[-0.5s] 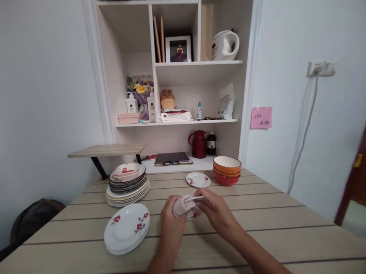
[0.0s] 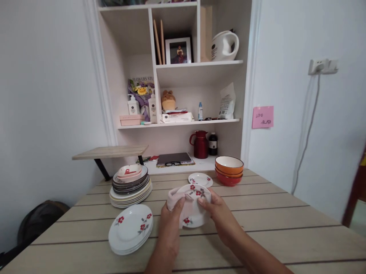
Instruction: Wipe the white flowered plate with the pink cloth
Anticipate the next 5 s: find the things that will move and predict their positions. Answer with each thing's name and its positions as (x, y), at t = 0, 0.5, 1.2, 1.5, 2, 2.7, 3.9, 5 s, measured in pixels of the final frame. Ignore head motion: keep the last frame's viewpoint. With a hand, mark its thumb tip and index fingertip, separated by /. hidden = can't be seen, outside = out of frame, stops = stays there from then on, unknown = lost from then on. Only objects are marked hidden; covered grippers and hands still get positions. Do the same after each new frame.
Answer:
white plate with red flowers: (192, 205) (192, 204) (192, 204) (198, 212) (197, 213) (198, 216) (197, 218) (197, 225)
pink cloth: (177, 201) (176, 202) (182, 203) (181, 202) (180, 203) (182, 204) (182, 205) (182, 208)
left hand: (184, 198)/(182, 192) (183, 198)/(177, 194) (187, 204)/(184, 196) (187, 199)/(187, 196) (187, 199)/(185, 196) (189, 201)/(185, 198) (188, 200)/(185, 200) (190, 203)/(186, 204)
right hand: (198, 198)/(195, 189) (198, 199)/(196, 189) (199, 201)/(197, 197) (201, 194)/(197, 196) (199, 201)/(196, 190) (199, 201)/(195, 193) (198, 207)/(194, 197) (199, 212)/(195, 202)

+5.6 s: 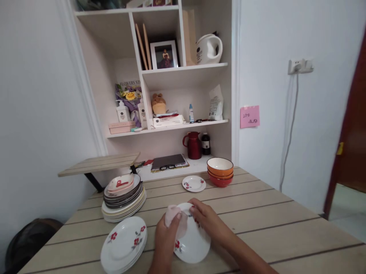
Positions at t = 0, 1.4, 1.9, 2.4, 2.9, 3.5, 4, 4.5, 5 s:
white plate with red flowers: (190, 234) (180, 216) (187, 211) (183, 215) (183, 210) (188, 208) (187, 211) (186, 219) (186, 210)
pink cloth: (175, 218) hidden (181, 222) (167, 213) (170, 215) (178, 220) (179, 219) (172, 214) (173, 216)
right hand: (190, 209)/(189, 214) (187, 208)/(185, 207) (192, 212)/(188, 212) (189, 205)/(185, 200) (189, 206)/(187, 198) (194, 207)/(189, 203) (192, 213)/(187, 214) (189, 210)/(187, 203) (191, 205)/(189, 196)

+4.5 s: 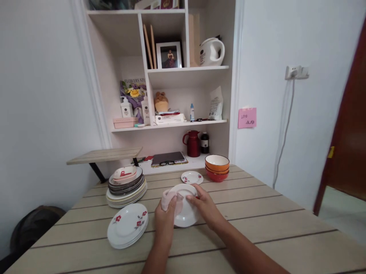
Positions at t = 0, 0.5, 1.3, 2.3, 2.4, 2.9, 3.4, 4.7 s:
white plate with red flowers: (184, 205) (184, 198) (188, 200) (186, 197) (186, 198) (191, 199) (187, 201) (189, 203)
pink cloth: (171, 201) (173, 203) (179, 207) (174, 203) (173, 203) (181, 207) (177, 203) (181, 205)
left hand: (176, 197)/(173, 195) (177, 200)/(176, 197) (175, 207)/(181, 200) (179, 200)/(179, 198) (179, 200)/(178, 198) (181, 207)/(184, 200) (180, 203)/(180, 197) (182, 207)/(183, 201)
right hand: (187, 197)/(186, 191) (189, 193)/(187, 186) (197, 196)/(188, 190) (191, 195)/(187, 193) (191, 196)/(187, 193) (198, 199)/(193, 186) (193, 199)/(194, 201) (192, 199)/(192, 202)

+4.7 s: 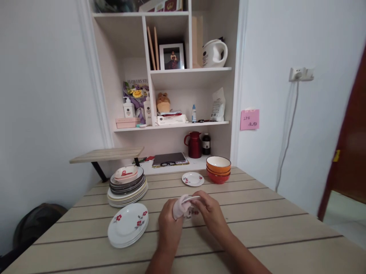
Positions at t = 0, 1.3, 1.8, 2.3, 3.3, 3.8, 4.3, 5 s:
right hand: (193, 200)/(193, 204) (197, 200)/(193, 196) (193, 200)/(191, 204) (196, 197)/(195, 196) (201, 202)/(193, 199) (196, 206)/(188, 205) (193, 205)/(189, 205) (192, 203)/(190, 203)

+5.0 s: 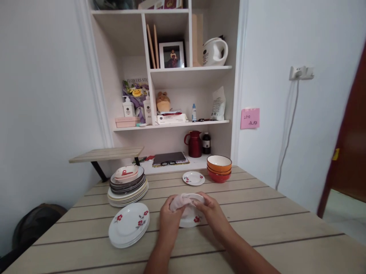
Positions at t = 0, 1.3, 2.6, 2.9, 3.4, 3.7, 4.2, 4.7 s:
white plate with red flowers: (190, 210) (192, 207) (195, 197) (195, 204) (191, 208) (192, 204) stops
pink cloth: (180, 203) (182, 202) (186, 205) (190, 208) (181, 202) (181, 199) (180, 201) (187, 207)
left hand: (187, 204)/(183, 199) (187, 201)/(183, 196) (180, 210)/(184, 198) (179, 213)/(189, 200) (185, 201)/(181, 195) (185, 198)/(180, 194) (183, 199)/(181, 198) (178, 216)/(187, 201)
right hand: (193, 202)/(191, 202) (196, 198)/(193, 195) (199, 199)/(197, 190) (203, 205)/(191, 197) (196, 199)/(193, 189) (198, 196)/(197, 191) (199, 195)/(197, 189) (201, 203)/(192, 196)

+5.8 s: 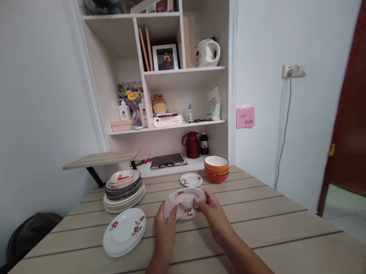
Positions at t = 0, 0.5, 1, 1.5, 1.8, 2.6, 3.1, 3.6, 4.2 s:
pink cloth: (176, 206) (179, 210) (178, 205) (177, 204) (182, 211) (177, 207) (172, 205) (179, 209) (177, 206)
left hand: (177, 204)/(176, 202) (174, 214)/(179, 204) (180, 204)/(178, 199) (180, 205)/(178, 202) (176, 219)/(182, 205) (179, 204)/(177, 200) (174, 202)/(172, 198) (175, 216)/(178, 204) (178, 209)/(168, 194)
right hand: (196, 198)/(197, 197) (196, 202)/(190, 202) (195, 199)/(193, 197) (194, 198)/(192, 192) (197, 203)/(190, 198) (199, 195)/(196, 196) (193, 202)/(192, 198) (195, 207)/(190, 202) (193, 209)/(188, 209)

